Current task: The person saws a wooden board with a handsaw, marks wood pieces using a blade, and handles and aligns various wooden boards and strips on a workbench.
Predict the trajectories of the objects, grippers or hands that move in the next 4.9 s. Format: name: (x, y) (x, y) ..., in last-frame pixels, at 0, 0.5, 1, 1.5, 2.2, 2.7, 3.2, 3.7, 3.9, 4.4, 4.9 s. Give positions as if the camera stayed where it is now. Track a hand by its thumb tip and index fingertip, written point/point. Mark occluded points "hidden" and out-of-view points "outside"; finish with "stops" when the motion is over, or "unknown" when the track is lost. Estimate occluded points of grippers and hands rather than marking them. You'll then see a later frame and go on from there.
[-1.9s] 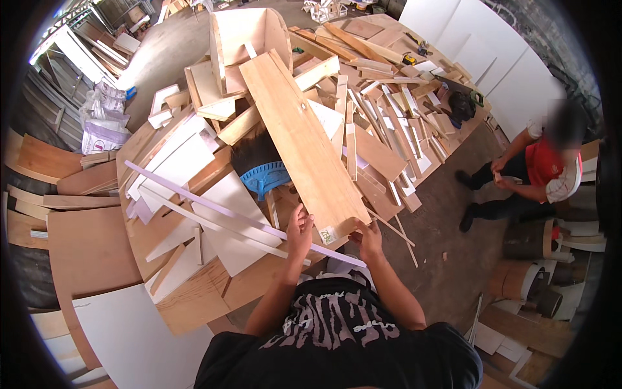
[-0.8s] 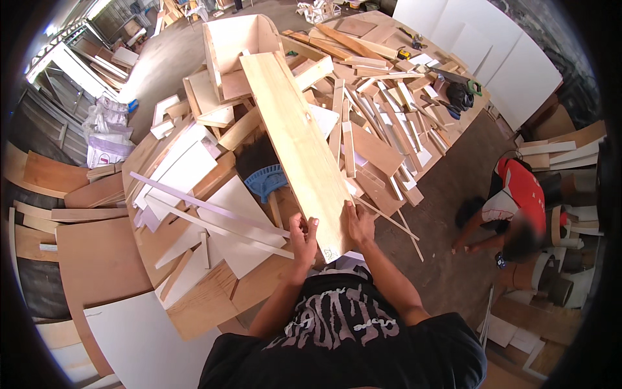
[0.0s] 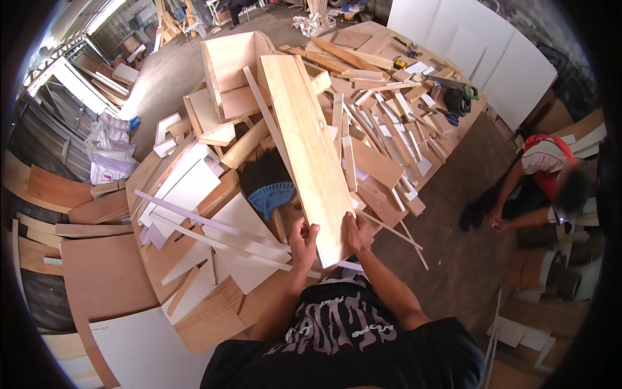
wide light wooden board with sticker: (310, 156) (324, 142) (331, 150) (332, 151) stops
left hand: (318, 225)/(309, 218) (320, 222)/(311, 210) (316, 220)/(309, 209) (316, 219)/(306, 206) (320, 218)/(309, 206) (323, 225)/(309, 209) (322, 236)/(311, 220) (294, 259)/(285, 246) (290, 273)/(283, 261) (283, 301)/(275, 293) (266, 301)/(262, 294)
right hand: (350, 211)/(353, 222) (357, 211)/(359, 219) (355, 214)/(355, 223) (350, 211)/(352, 219) (350, 204)/(355, 209) (352, 206)/(355, 207) (354, 223)/(366, 214) (340, 262)/(354, 243) (326, 275)/(332, 259) (304, 270)/(303, 258) (312, 274)/(312, 261)

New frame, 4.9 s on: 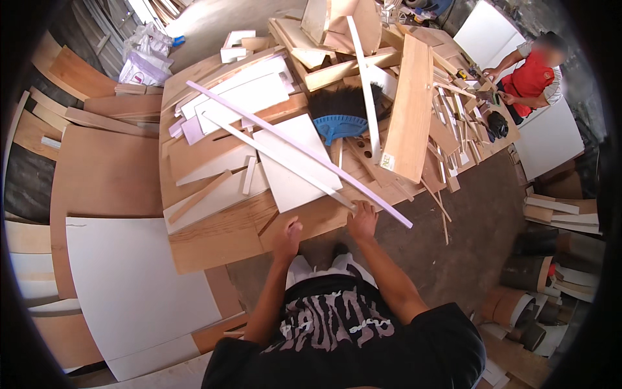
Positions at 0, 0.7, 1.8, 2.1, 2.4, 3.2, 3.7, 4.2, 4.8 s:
reddish hacksaw blade: (269, 223) (275, 219) (262, 222) (259, 220) (249, 228) (261, 225) (329, 186) (373, 203) (338, 208)
thin white wooden strip: (277, 160) (277, 160) (277, 160) (277, 160) (277, 160) (277, 160) (277, 160) (288, 182) (253, 226)
left hand: (298, 226)/(294, 219) (279, 232)/(274, 223) (252, 237)/(254, 230) (243, 240)/(243, 235) (267, 224)/(267, 214) (265, 230)/(264, 224) (313, 192)/(312, 181) (304, 195)/(311, 186) (271, 234)/(276, 224)
right hand: (348, 214)/(353, 201) (283, 234)/(282, 219) (281, 226)/(280, 214) (286, 224)/(286, 215) (293, 221)/(293, 213) (292, 224)/(293, 216) (332, 211)/(330, 219) (368, 222)/(361, 229) (337, 227)/(333, 233)

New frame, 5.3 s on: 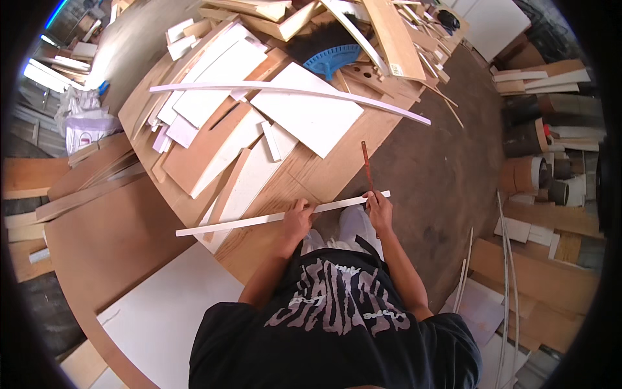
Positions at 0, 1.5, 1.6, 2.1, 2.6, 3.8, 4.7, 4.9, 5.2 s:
reddish hacksaw blade: (368, 170) (406, 175) (410, 180) (352, 171) (320, 201) (292, 190) (301, 185) stops
thin white wooden strip: (284, 216) (327, 204) (322, 203) (285, 210) (270, 224) (273, 237) (284, 225) (279, 219) (278, 224)
left hand: (315, 214)/(317, 205) (343, 200)/(345, 188) (340, 204)/(343, 192) (302, 204)/(300, 191) (294, 212)/(285, 199) (268, 255)/(261, 248) (268, 250)/(267, 237) (266, 241)/(267, 229) (262, 235)/(266, 230)
right hand: (370, 191)/(365, 198) (402, 196)/(396, 196) (403, 197)/(398, 195) (360, 193)/(355, 190) (320, 195)/(320, 190) (295, 191)/(296, 185) (279, 239)/(286, 221) (277, 235)/(282, 216) (281, 240)/(285, 219)

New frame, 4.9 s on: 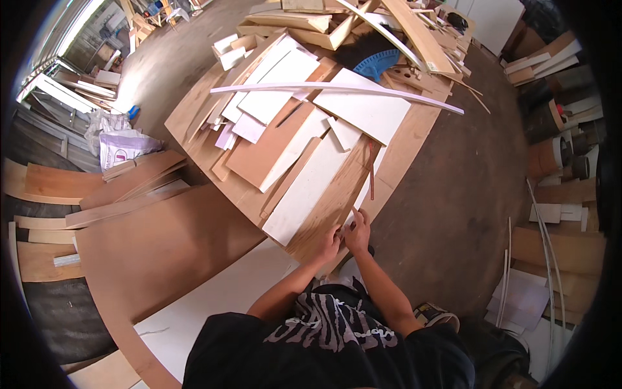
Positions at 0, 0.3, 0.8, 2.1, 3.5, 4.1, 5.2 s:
brown slotted panel with white edge: (277, 146) (277, 146) (277, 146) (277, 146) (307, 159) (325, 170) (325, 170)
plywood plank with one white face: hidden hidden (230, 159) (253, 156) (265, 151) (261, 151) (249, 140)
left hand: (339, 234)/(339, 222) (337, 226)/(339, 222) (307, 207)/(311, 206) (236, 169)/(242, 167) (237, 173)/(243, 168) (231, 169)/(239, 170) (245, 134)/(250, 138)
right hand: (349, 228)/(354, 208) (353, 232)/(358, 210) (355, 230)/(363, 210) (244, 181)/(253, 183) (272, 197)/(275, 195) (242, 179)/(243, 185) (227, 183)/(235, 183)

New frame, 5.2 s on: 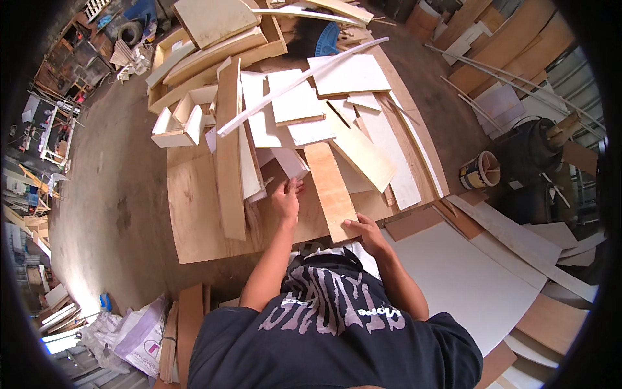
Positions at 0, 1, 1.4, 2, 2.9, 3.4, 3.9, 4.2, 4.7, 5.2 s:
plywood plank with one white face: (323, 167) (319, 165) (321, 170) (339, 156) (316, 81) (278, 42) (299, 60) (333, 86) (329, 107) (353, 101)
left hand: (293, 178)/(296, 179) (312, 189)/(315, 187) (314, 191)/(306, 173) (328, 177)/(329, 165) (321, 97)/(306, 86) (249, 24)/(252, 35) (318, 123)/(312, 115) (342, 158)/(335, 153) (338, 143)/(339, 142) (356, 127)/(348, 127)
right hand: (346, 220)/(341, 218) (337, 207)/(331, 207) (344, 213)/(334, 209) (384, 176)/(359, 187) (319, 110)/(331, 78) (314, 112)/(321, 95) (340, 127)/(342, 116) (357, 136)/(357, 126) (373, 109)/(368, 92) (386, 134)/(383, 118)

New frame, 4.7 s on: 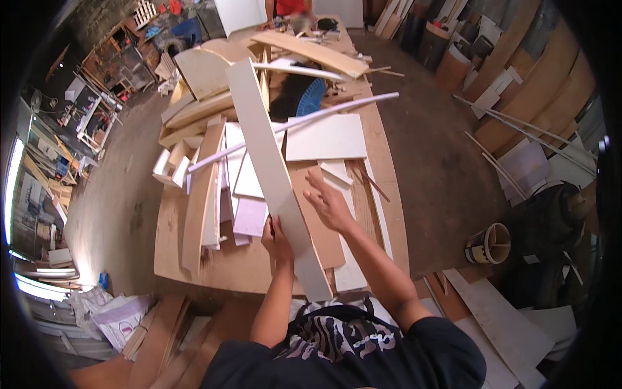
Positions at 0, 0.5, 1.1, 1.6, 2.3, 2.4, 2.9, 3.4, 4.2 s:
plywood plank with one white face: (276, 180) (306, 174) (332, 184) (359, 194) (398, 194) (397, 198) (390, 202) (381, 199) (390, 184)
left hand: (275, 216)/(281, 215) (300, 203)/(298, 200) (327, 204)/(328, 200) (347, 233)/(343, 230) (404, 235)/(389, 239) (408, 237)/(390, 242) (407, 249)/(387, 246) (395, 240)/(374, 239) (404, 175)/(394, 171)
right hand: (306, 191)/(313, 169) (332, 214)/(339, 194) (348, 231)/(359, 208) (369, 239)/(378, 218) (403, 197)/(401, 197) (402, 200)/(399, 202) (393, 213)/(392, 214) (385, 210)/(385, 197) (393, 158)/(387, 155)

